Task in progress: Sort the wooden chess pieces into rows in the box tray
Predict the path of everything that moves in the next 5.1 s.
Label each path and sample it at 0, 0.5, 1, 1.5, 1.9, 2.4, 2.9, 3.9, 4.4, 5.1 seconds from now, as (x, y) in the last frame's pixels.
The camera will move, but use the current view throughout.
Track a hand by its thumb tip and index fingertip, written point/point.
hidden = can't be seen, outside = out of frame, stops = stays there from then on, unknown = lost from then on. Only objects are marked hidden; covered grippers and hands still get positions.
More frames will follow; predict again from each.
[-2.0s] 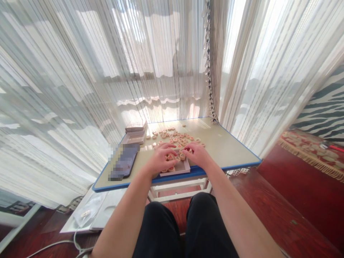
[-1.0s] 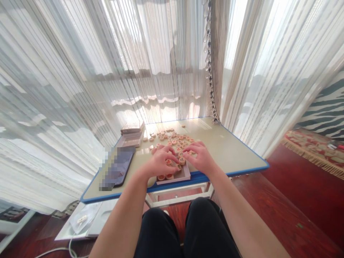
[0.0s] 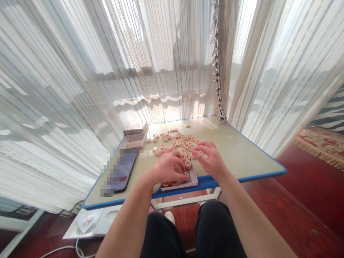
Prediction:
left hand: (188, 179)/(185, 173) (189, 179)/(188, 173) (189, 176)/(185, 174) (191, 176)/(189, 174) (190, 175)/(188, 174) (189, 177)/(190, 177) (188, 172)/(189, 172) (150, 145)/(162, 152) (149, 147)/(162, 155) (153, 146)/(162, 155)
right hand: (192, 152)/(191, 152) (197, 147)/(194, 151) (197, 148)/(195, 151) (189, 161)/(187, 162) (190, 162)/(185, 164) (191, 162)/(184, 162) (191, 162)/(186, 160) (199, 153)/(196, 150) (200, 154)/(193, 152) (203, 153)/(197, 153)

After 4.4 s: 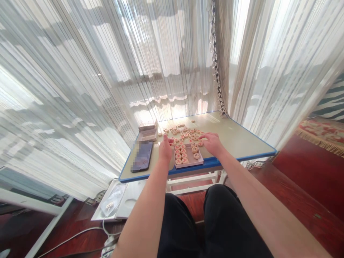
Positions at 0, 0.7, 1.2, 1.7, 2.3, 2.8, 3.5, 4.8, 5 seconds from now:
left hand: (164, 135)/(173, 142) (166, 135)/(173, 143) (173, 126)/(173, 131) (178, 133)/(179, 134) (182, 138)/(182, 139) (179, 130)/(181, 131) (180, 133)/(184, 130) (176, 134)/(180, 133) (175, 130)/(175, 131)
right hand: (204, 141)/(198, 140) (206, 140)/(202, 141) (205, 140)/(200, 140) (194, 131)/(189, 131) (196, 128)/(195, 129) (195, 133)/(194, 135) (193, 134)/(190, 135) (202, 128)/(201, 130) (201, 130)/(200, 132)

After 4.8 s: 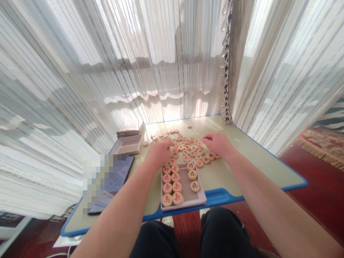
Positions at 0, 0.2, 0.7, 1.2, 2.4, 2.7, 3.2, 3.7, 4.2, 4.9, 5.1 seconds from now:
left hand: (168, 148)/(174, 145) (166, 142)/(167, 142) (156, 146)/(161, 141) (154, 149)/(157, 145) (160, 147)/(165, 145) (161, 146)/(165, 147) (162, 145)/(165, 142) (161, 145)/(163, 143) (161, 145)/(164, 142) (166, 148)/(167, 138) (167, 147)/(168, 142)
right hand: (203, 141)/(201, 143) (203, 143)/(200, 144) (199, 145)/(196, 147) (200, 141)/(200, 145) (198, 150)/(195, 146) (201, 150)/(200, 148) (201, 149)/(199, 151) (202, 150)/(198, 152) (201, 151)/(195, 154) (184, 145)/(180, 143) (177, 141)/(176, 140)

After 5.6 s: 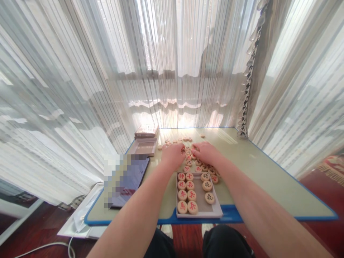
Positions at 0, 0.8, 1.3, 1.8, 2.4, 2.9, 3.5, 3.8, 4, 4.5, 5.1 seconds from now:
wooden chess piece with black chariot character: hidden hidden hidden (190, 148) (192, 147) (208, 154) (220, 170) (220, 171) (219, 171) (216, 178) (214, 176)
left hand: (184, 152)/(184, 149) (186, 148)/(185, 145) (186, 148)/(185, 144) (193, 151)/(191, 145) (193, 153)/(192, 148) (209, 163)/(206, 152) (218, 200)/(210, 200) (213, 197)/(209, 200) (214, 198)/(211, 202) (212, 182)/(210, 178) (212, 179)/(215, 174)
right hand: (192, 150)/(192, 147) (196, 152)/(196, 149) (192, 161)/(192, 161) (192, 149)/(191, 149) (193, 150)/(192, 148) (214, 157)/(209, 152) (227, 170)/(217, 169) (224, 170)/(220, 167) (223, 171)/(220, 167) (218, 176)/(214, 173) (217, 178)/(214, 173)

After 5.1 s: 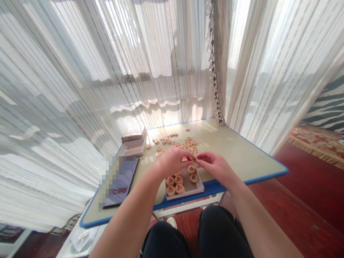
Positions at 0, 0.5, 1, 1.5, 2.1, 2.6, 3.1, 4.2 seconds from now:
wooden chess piece with black chariot character: (195, 160) (193, 163) (195, 174) (195, 176) stops
left hand: (193, 163)/(196, 159) (192, 167)/(193, 163) (190, 177)/(191, 176) (191, 178)/(191, 178) (189, 177)/(186, 179) (186, 171)/(185, 174) (185, 169)/(183, 171) (186, 167)/(182, 169)
right hand: (197, 161)/(195, 158) (196, 167)/(194, 161) (199, 179)/(196, 175) (199, 181)/(197, 177) (199, 181)/(196, 177) (198, 180)/(196, 177) (199, 172)/(194, 169) (199, 170)/(193, 170)

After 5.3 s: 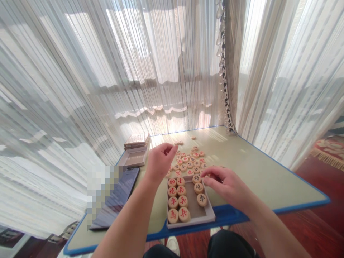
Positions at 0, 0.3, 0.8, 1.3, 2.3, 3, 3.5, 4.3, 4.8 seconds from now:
left hand: (177, 147)/(175, 154) (165, 141)/(167, 149) (165, 148)/(166, 150) (161, 166)/(162, 165) (172, 153)/(172, 158) (171, 167)/(165, 168) (169, 170)/(170, 168) (167, 165)/(170, 163) (166, 167)/(170, 162)
right hand: (205, 178)/(200, 180) (186, 146)/(183, 147) (180, 155)/(178, 157) (187, 150)/(186, 155) (179, 160)/(176, 158) (180, 161)/(177, 155) (181, 160)/(179, 158) (192, 151)/(190, 152) (188, 170)/(188, 168)

